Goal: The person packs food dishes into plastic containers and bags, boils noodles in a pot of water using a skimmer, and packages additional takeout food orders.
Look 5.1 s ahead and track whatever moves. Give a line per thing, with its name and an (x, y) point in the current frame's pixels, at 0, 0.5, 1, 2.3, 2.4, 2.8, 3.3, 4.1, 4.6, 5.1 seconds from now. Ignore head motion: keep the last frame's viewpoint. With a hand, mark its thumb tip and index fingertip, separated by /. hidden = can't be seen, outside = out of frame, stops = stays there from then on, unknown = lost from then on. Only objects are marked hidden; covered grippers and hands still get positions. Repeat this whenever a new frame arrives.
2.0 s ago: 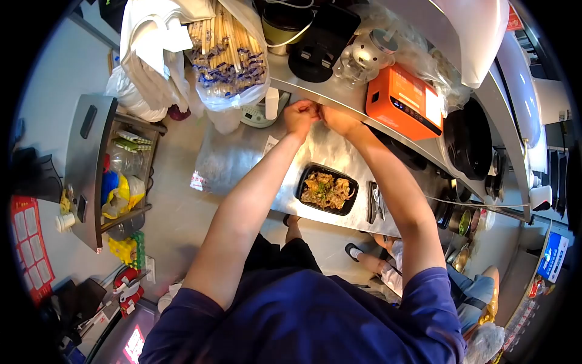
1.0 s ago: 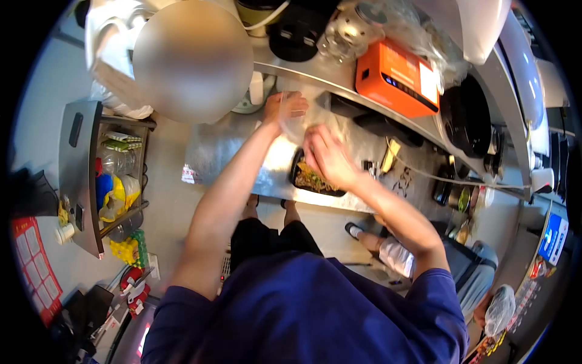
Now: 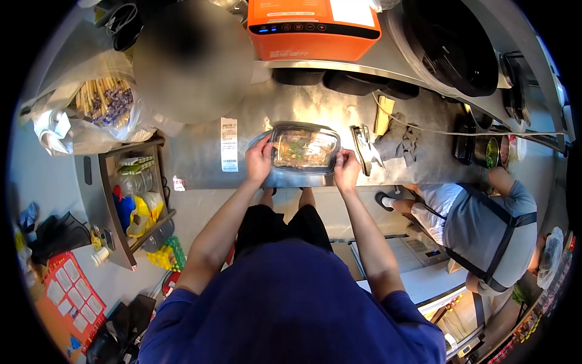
black takeout container of food: (305, 148) (305, 148) (305, 148) (305, 148) (305, 148) (305, 148) (308, 152) (307, 200) (281, 196) (261, 194)
clear plastic lid: (304, 147) (304, 145) (297, 149) (288, 155) (288, 155) (288, 155) (308, 152) (310, 205) (281, 197) (261, 192)
white plastic bag with yellow logo: hidden hidden hidden (125, 222) (139, 225) (198, 201) (266, 192) (286, 211) (281, 163) (303, 152)
left hand: (270, 145)/(268, 136) (276, 143)/(275, 125) (286, 174)/(288, 138) (124, 283)/(120, 286) (140, 278)/(134, 278) (181, 228)/(183, 217) (258, 191)/(255, 182) (244, 185)/(258, 171) (252, 174)/(243, 157) (234, 145)/(235, 147)
right hand: (340, 155)/(342, 153) (338, 154)/(340, 133) (321, 166)/(312, 126) (93, 246)/(101, 243) (110, 245)/(118, 246) (200, 223)/(206, 215) (319, 156)/(328, 147) (348, 191)/(352, 180) (333, 159)/(328, 160) (364, 139)/(360, 133)

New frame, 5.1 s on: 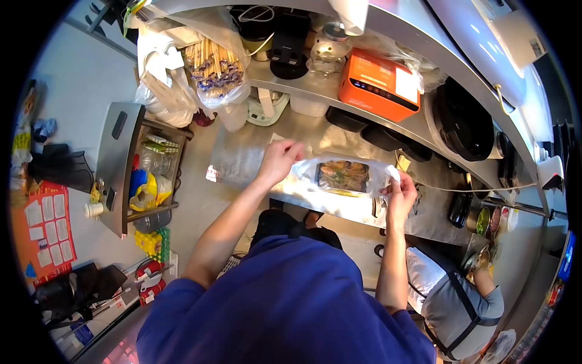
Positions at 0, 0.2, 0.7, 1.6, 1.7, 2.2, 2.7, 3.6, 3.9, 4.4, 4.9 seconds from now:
white plastic bag with yellow logo: (341, 177) (342, 182) (304, 170) (304, 170) (304, 170) (304, 170) (304, 170) (304, 170) (304, 170) (306, 169) (308, 167)
paper order receipt: (276, 139) (275, 154) (265, 176) (288, 138) (278, 141) (269, 155) (277, 151) (266, 152) (283, 186) (303, 206) (301, 190)
round tub of rice: hidden hidden hidden hidden hidden (429, 97) (312, 166) (314, 171) stops
left hand: (298, 153)/(295, 156) (282, 143)/(274, 140) (272, 176)/(271, 168) (313, 161)/(308, 147) (305, 163)/(301, 149) (274, 158)/(275, 144) (266, 153)/(272, 143) (251, 150)/(263, 142) (268, 177)/(274, 184) (307, 191)/(312, 180) (298, 182)/(301, 168)
right hand: (390, 176)/(388, 172) (385, 180)/(386, 172) (388, 179)/(408, 166) (433, 93)/(434, 85) (426, 70)/(426, 61) (428, 106)/(436, 98) (308, 167)/(313, 158) (292, 158)/(291, 151) (310, 194)/(310, 180) (312, 200)/(316, 196) (374, 205)/(387, 201)

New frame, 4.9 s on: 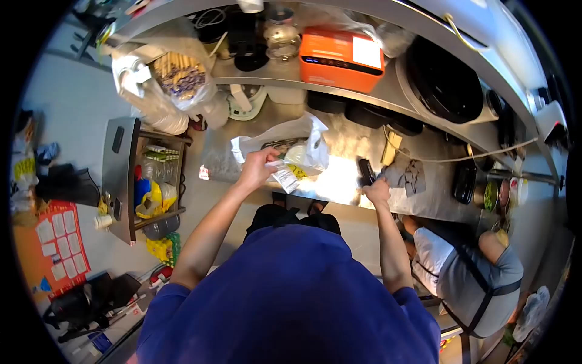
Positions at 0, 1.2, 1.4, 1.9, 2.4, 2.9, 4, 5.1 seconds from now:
white plastic bag with yellow logo: (286, 153) (267, 155) (279, 150) (285, 151) (285, 159) (286, 166) (296, 165) (291, 162)
paper order receipt: (285, 177) (298, 174) stops
black plier stapler: (366, 173) (287, 156) (348, 156) (354, 177) stops
left hand: (275, 168)/(276, 154) (253, 155)/(242, 136) (250, 142)/(232, 134) (270, 131)/(265, 130) (249, 150)/(260, 131) (289, 170)/(295, 156) (284, 147)/(288, 143) outside
right hand: (364, 185)/(379, 180) (309, 149)/(307, 141) (346, 170)/(356, 160) (303, 143)/(318, 145) (324, 151)/(311, 142) (290, 153)/(290, 151) (305, 145)/(303, 145) outside

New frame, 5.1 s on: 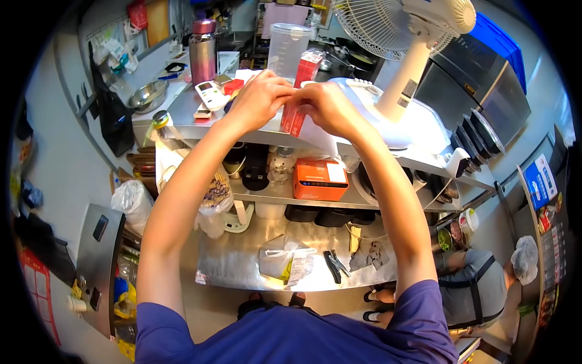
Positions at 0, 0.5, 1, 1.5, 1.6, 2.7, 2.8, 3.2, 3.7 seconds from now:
white plastic bag with yellow logo: (286, 260) (286, 260) (286, 260) (299, 263) (300, 260) (299, 258) (295, 257) (289, 255) (294, 252)
red seal sticker: (291, 114) (298, 198) (302, 239) (296, 228) (308, 224) (312, 226) (305, 234) (288, 242) (282, 244)
left hand: (289, 98)/(295, 93) (288, 98)/(293, 95) (274, 243)/(271, 229) (302, 252)/(298, 238) (304, 255)/(304, 239) (295, 242)/(298, 235) (285, 233)/(286, 227) (281, 229)/(281, 223) (285, 243)/(284, 235)
right hand: (303, 107)/(296, 101) (292, 167)/(295, 163) (313, 242)/(312, 242) (306, 230)/(303, 230) (317, 228)/(315, 228) (319, 234)/(322, 233) (310, 238)/(314, 236) (287, 244)/(294, 241) (285, 247)/(288, 241)

